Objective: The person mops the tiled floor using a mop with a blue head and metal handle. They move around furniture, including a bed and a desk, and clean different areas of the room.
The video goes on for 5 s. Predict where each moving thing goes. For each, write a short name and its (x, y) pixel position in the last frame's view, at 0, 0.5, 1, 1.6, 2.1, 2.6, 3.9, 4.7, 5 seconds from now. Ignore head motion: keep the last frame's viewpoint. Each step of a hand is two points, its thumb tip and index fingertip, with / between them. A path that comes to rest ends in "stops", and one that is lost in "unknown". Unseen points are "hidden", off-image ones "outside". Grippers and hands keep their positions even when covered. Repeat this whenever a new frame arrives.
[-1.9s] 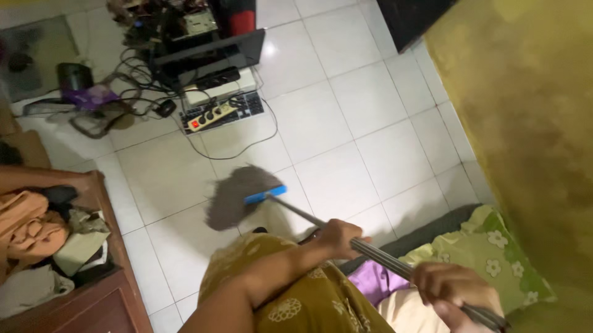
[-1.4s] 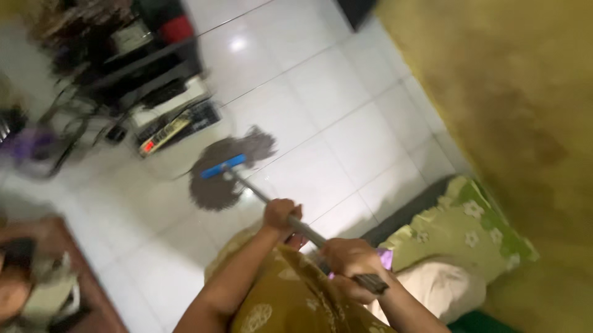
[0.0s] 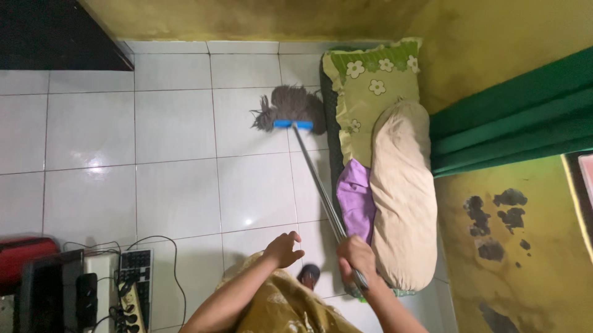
mop with blue head and metal handle: (309, 165) (330, 156) outside outside outside outside (330, 280) (306, 180) (300, 160)
left hand: (302, 251)/(297, 239) (333, 240)/(327, 208) outside outside outside outside (336, 310)/(324, 312) (322, 228)/(313, 224) (316, 199)/(306, 197)
right hand: (337, 254)/(339, 256) (341, 261)/(344, 247) outside outside outside outside outside (315, 295)/(329, 301) (300, 254)/(317, 256)

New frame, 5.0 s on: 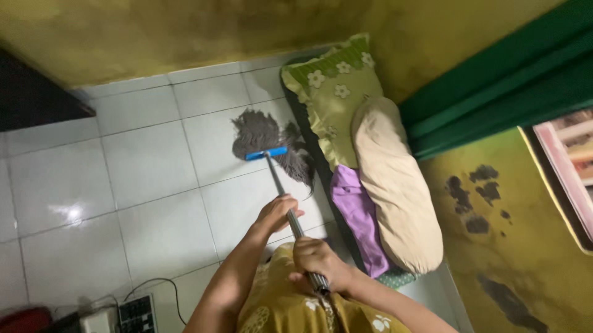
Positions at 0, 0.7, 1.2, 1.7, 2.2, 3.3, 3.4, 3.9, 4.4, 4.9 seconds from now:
mop with blue head and metal handle: (276, 179) (251, 60) outside outside outside (117, 104) (86, 122) (25, 118) outside outside
left hand: (301, 212)/(291, 211) (290, 94)/(282, 100) outside/(336, 4) (342, 3)/outside (267, 40)/(265, 35) (183, 93)/(177, 93) (163, 118)/(154, 114) (92, 73)/(94, 86) outside outside
right hand: (289, 277)/(307, 274) (311, 92)/(320, 94) outside outside outside (193, 52)/(192, 40) (177, 84)/(172, 75) outside/(67, 0) outside outside

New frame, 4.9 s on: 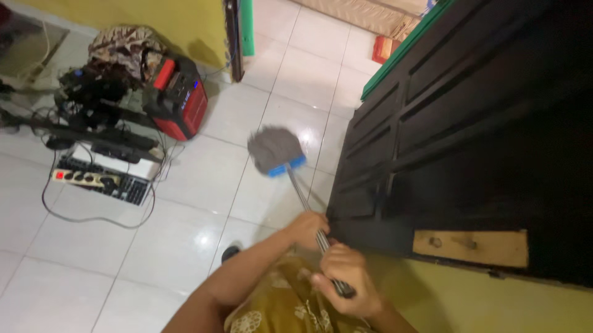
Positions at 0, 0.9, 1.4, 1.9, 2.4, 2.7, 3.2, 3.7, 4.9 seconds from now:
mop with blue head and metal handle: (298, 190) (326, 56) (323, 33) outside outside outside outside outside outside
left hand: (330, 244)/(317, 238) (262, 122)/(262, 108) (298, 82)/(307, 71) (352, 24)/(354, 23) (336, 16)/(340, 9) (326, 8)/(328, 9) outside outside (519, 12)/(517, 19)
right hand: (316, 276)/(331, 281) (310, 91)/(314, 93) (274, 64)/(287, 63) outside outside outside outside outside (552, 23)/(555, 29)

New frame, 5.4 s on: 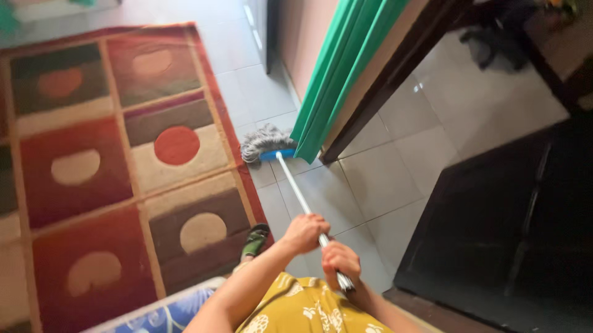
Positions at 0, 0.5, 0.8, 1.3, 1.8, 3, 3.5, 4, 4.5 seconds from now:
mop with blue head and metal handle: (294, 185) (282, 126) (335, 237) outside (408, 181) (432, 87) (487, 110) (490, 54) (540, 44)
left hand: (328, 240)/(321, 235) (292, 192)/(289, 182) (319, 309)/(316, 300) outside (362, 214)/(374, 216) (417, 148)/(425, 142) (486, 174)/(477, 169) (470, 104)/(479, 93) (520, 98)/(511, 96)
right hand: (325, 261)/(332, 268) (283, 215)/(286, 217) outside outside (364, 219)/(363, 226) (430, 148)/(440, 147) (551, 134)/(541, 146) (498, 83)/(503, 85) (556, 30)/(562, 36)

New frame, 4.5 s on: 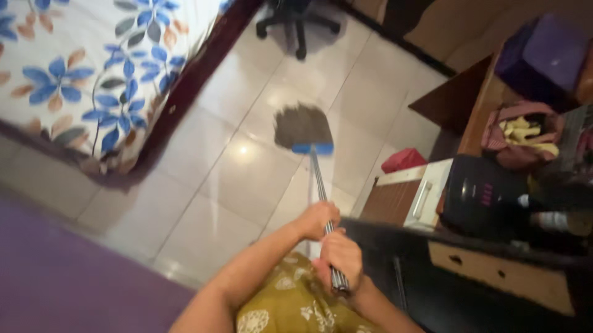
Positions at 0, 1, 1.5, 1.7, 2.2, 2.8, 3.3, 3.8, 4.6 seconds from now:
mop with blue head and metal handle: (318, 178) (365, 32) outside outside outside outside outside outside (434, 6)
left hand: (341, 232)/(331, 228) (319, 97)/(318, 84) (358, 55)/(369, 46) (371, 37)/(376, 30) outside outside outside (398, 26)/(408, 23) (387, 37)/(392, 35)
right hand: (312, 260)/(326, 265) (314, 63)/(327, 61) outside/(360, 1) outside outside outside/(412, 1) outside outside outside

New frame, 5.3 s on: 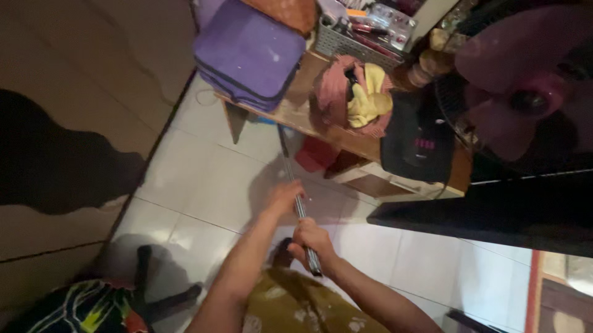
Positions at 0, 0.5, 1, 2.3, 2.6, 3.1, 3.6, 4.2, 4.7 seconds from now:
mop with blue head and metal handle: (287, 162) (287, 172) (274, 165) (243, 160) (237, 167) (323, 203) (326, 203) (302, 196) (240, 293)
left hand: (296, 205)/(302, 195) (317, 206)/(315, 206) (319, 198)/(315, 197) (292, 182)/(292, 180) (287, 186)/(282, 186) (345, 219)/(336, 219) (299, 265)/(287, 244) (269, 296)/(258, 284) (251, 321)/(252, 305)
right hand: (290, 243)/(300, 246) (372, 237)/(379, 241) (379, 198)/(381, 211) (335, 157)/(342, 169) (314, 180)/(325, 188) (353, 267)/(367, 269) (311, 271)/(318, 270) (291, 263)/(296, 261) outside

